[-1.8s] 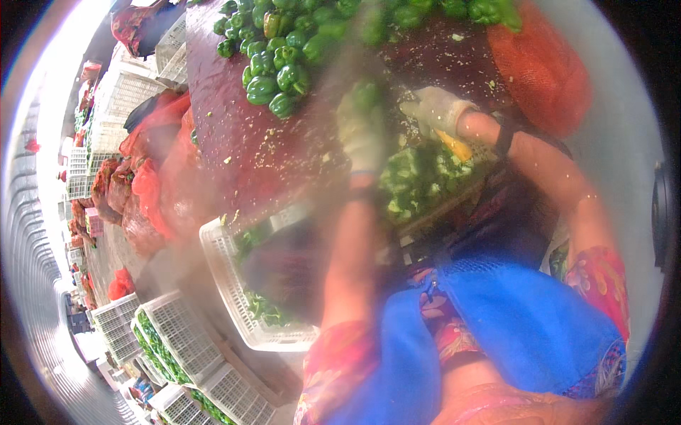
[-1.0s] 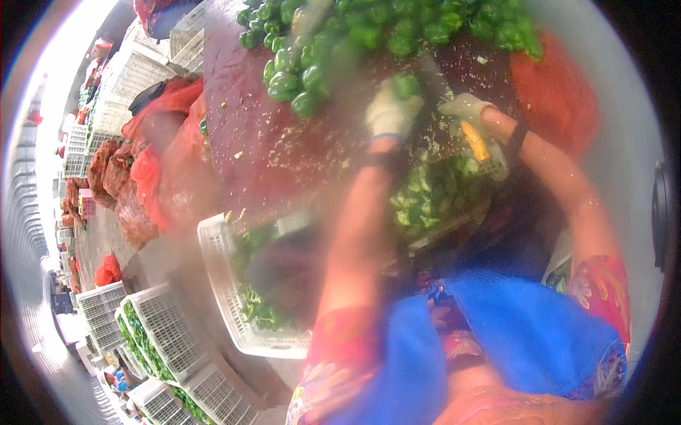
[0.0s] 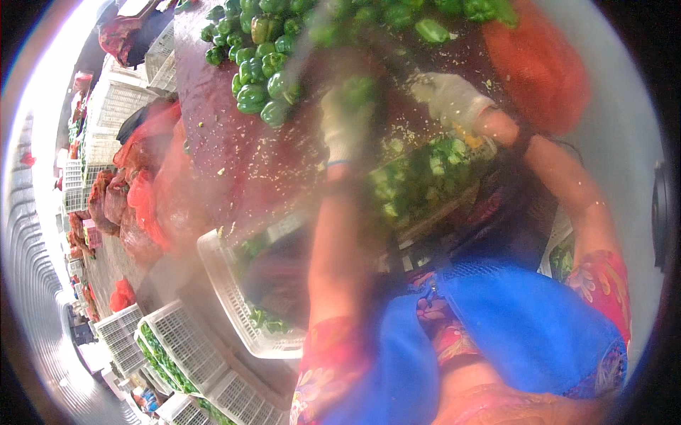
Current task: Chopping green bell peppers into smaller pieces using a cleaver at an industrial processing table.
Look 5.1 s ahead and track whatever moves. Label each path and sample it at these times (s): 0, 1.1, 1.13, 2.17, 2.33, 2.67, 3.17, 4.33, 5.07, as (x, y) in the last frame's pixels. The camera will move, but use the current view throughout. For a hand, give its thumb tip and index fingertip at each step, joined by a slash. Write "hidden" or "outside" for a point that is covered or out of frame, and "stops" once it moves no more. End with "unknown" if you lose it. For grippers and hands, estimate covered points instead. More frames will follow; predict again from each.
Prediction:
cleaver with yellow handle: (426, 108) (409, 94) (421, 86) (403, 114) (406, 118) (398, 109) (380, 99) (423, 54) (392, 128)
green bell pepper: (359, 92) (425, 58) stops
green bell pepper: hidden (346, 88) (359, 82) (389, 64) stops
green bell pepper: hidden hidden hidden (350, 104) (358, 104) (355, 110) (348, 99) (383, 72) (383, 72)
green bell pepper: hidden (283, 87) (283, 87) (283, 87) (283, 87) (283, 87) (283, 87) (314, 66) (344, 120)
left hand: (375, 100)/(350, 84) (383, 84)/(363, 83) (389, 81)/(367, 76) (362, 104)/(338, 90) (366, 107)/(345, 93) (366, 111)/(350, 96) (357, 99)/(341, 92) (340, 69)/(308, 60) (364, 115)/(341, 98)
right hand: (415, 84)/(421, 86) (404, 99)/(401, 97) (415, 96)/(412, 95) (396, 91)/(400, 94) (392, 104)/(397, 104) (380, 106)/(386, 106) (379, 114)/(384, 116) (417, 58)/(421, 68) (383, 125)/(393, 115)

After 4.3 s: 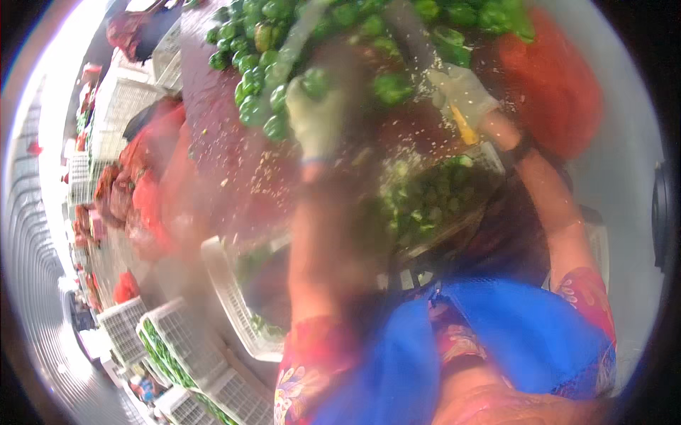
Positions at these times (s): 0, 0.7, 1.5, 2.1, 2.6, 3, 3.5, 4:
cleaver with yellow handle: (432, 70) (395, 150) (418, 54) (381, 111) (385, 146) (369, 145) (375, 114) (390, 64)
green bell pepper: (315, 83) (345, 143) (376, 89) (391, 87) (391, 87) (391, 87) hidden hidden
green bell pepper: hidden hidden hidden (309, 116) (334, 140) (333, 156) (332, 139) (383, 90)
green bell pepper: hidden (271, 171) (271, 171) (271, 171) (271, 171) (271, 171) (271, 171) (283, 133)
left hand: (343, 86)/(309, 74) (367, 134)/(344, 116) (388, 94)/(367, 82) (335, 109)/(305, 104) (349, 146)/(323, 125) (343, 154)/(332, 144) (349, 147)/(330, 133) (310, 147)/(295, 113)
right hand: (426, 75)/(429, 84) (385, 148)/(397, 136) (415, 61)/(416, 68) (386, 122)/(385, 129) (371, 138)/(376, 131) (371, 150)/(378, 146) (370, 115)/(370, 120) (382, 58)/(392, 69)

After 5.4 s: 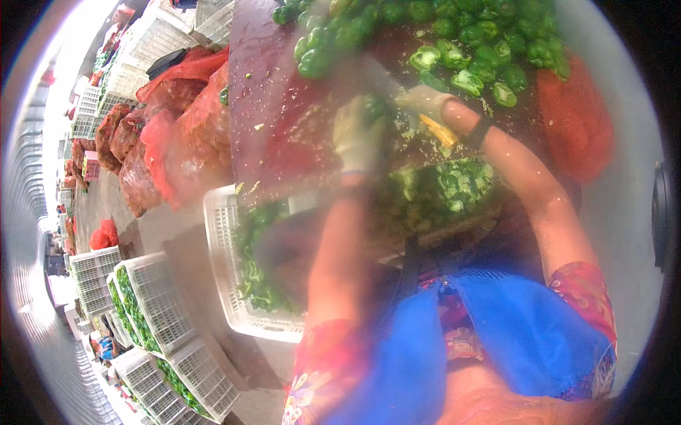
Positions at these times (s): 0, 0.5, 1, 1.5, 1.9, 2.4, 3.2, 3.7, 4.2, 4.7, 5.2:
cleaver with yellow handle: (400, 99) (434, 86) (433, 123) (415, 122) (416, 99) (437, 67) (410, 118) (371, 94) (430, 81) (427, 83) (408, 80)
green bell pepper: (373, 109) (451, 53) hidden hidden hidden hidden hidden hidden hidden hidden hidden
green bell pepper: hidden (365, 94) (394, 107) (392, 115) (396, 100) (418, 83) (418, 83) hidden hidden hidden hidden
green bell pepper: hidden (310, 66) (310, 66) (310, 66) (310, 66) (307, 51) (359, 102) (350, 106) (404, 84) (404, 84) hidden
green bell pepper: hidden hidden hidden hidden hidden hidden hidden hidden hidden (350, 41) (363, 106)
left hand: (383, 115)/(370, 99) (379, 96)/(369, 87) (394, 114)/(382, 97) (392, 120)/(383, 109) (402, 112)/(389, 97) (344, 63)/(318, 53) (366, 96)/(354, 87) (353, 97)/(349, 91) (388, 59)/(374, 51) (362, 55)/(340, 41) (369, 112)/(349, 101)
right hand: (406, 115)/(405, 113) (433, 87)/(434, 98) (428, 111)/(432, 118) (415, 122)/(415, 122) (415, 95)/(420, 101) (439, 72)/(437, 79) (404, 114)/(408, 107) (366, 98)/(372, 101) (432, 77)/(431, 96) (422, 83)/(427, 89) (416, 88)/(413, 81)

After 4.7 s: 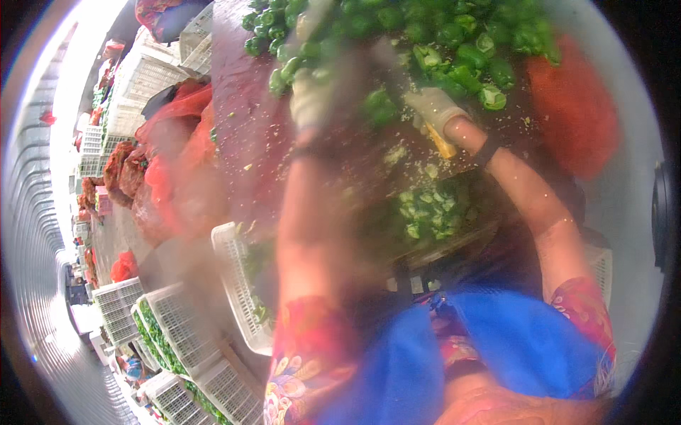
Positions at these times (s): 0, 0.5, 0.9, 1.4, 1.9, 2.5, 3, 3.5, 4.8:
cleaver with yellow handle: (410, 96) (385, 101) (382, 143) (371, 148) (375, 119) (410, 89) (409, 90) (363, 135) (410, 103)
green bell pepper: (315, 72) (334, 145) (330, 157) (324, 161) (324, 167) (361, 104) (361, 104) (361, 104) hidden
green bell pepper: hidden hidden hidden hidden hidden (289, 61) (316, 117) (317, 139) (385, 98)
left hand: (336, 79)/(311, 67) (349, 141)/(328, 132) (351, 153)/(322, 144) (353, 159)/(326, 135) (342, 153)/(338, 143) (324, 65)/(301, 54) (338, 118)/(307, 105) (337, 138)/(310, 130) (338, 36)/(323, 26)
right hand: (403, 98)/(411, 102) (393, 109)/(390, 101) (372, 140)/(377, 139) (363, 149)/(373, 144) (370, 129)/(376, 129) (411, 95)/(415, 103) (409, 93)/(416, 101) (350, 134)/(358, 120) (405, 106)/(409, 116)

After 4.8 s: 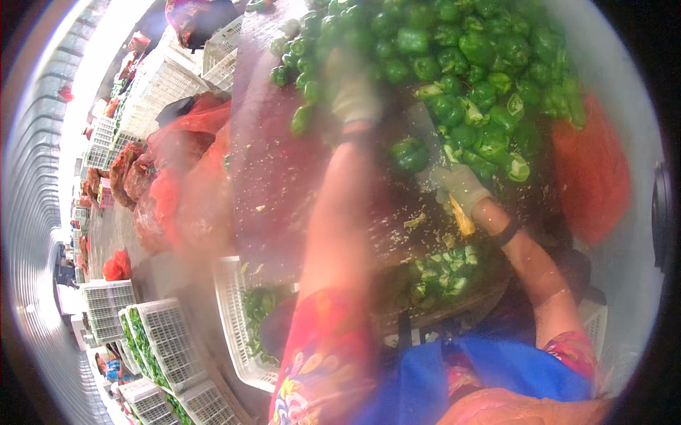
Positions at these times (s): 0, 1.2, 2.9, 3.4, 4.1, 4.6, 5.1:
cleaver with yellow handle: (437, 165) (401, 214) (430, 156) (435, 151) (438, 156) (399, 194) (378, 179)
green bell pepper: (353, 70) (343, 227) (388, 190) stops
green bell pepper: hidden hidden hidden (230, 160) (320, 151) (346, 189) (345, 190)
left hand: (372, 79)/(358, 66) (369, 195)/(351, 183) (268, 140)/(275, 134) (240, 173)/(233, 172) (339, 149)/(329, 147) (355, 185)/(349, 189) (358, 194)/(350, 185)
right hand: (433, 168)/(434, 177) (392, 209)/(402, 194) (430, 161)/(435, 170) (435, 157)/(442, 164) (439, 159)/(443, 169) (406, 195)/(390, 178) (378, 177)/(381, 175)

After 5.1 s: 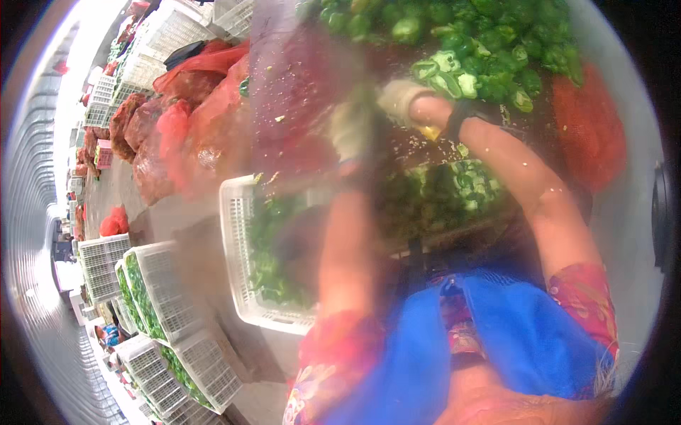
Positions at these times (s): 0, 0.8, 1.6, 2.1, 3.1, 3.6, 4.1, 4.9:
cleaver with yellow handle: (389, 104) (444, 112) (444, 106) (406, 119) (559, 121) (532, 115) (451, 95) (516, 99)
green bell pepper: (362, 104) (401, 81) (401, 81) hidden hidden hidden hidden hidden
green bell pepper: hidden (351, 18) (359, 99) (370, 109) hidden hidden hidden hidden
heap of cut green peppers: (466, 72) (466, 72) (466, 72) (466, 72) (459, 82) (422, 81) (349, 81) (352, 54)
left hand: (374, 106)/(366, 101) (372, 29)/(362, 30) (377, 100)/(357, 89) (382, 109)/(364, 93) (524, 120)/(526, 89) (489, 103)/(489, 86) (412, 85)/(407, 60) (400, 45)/(394, 28)
right hand: (389, 101)/(392, 101) (444, 109)/(449, 125) (442, 112)/(444, 114) (402, 117)/(407, 115) (558, 114)/(557, 119) (528, 117)/(533, 119) (453, 90)/(456, 94) (525, 98)/(516, 102)

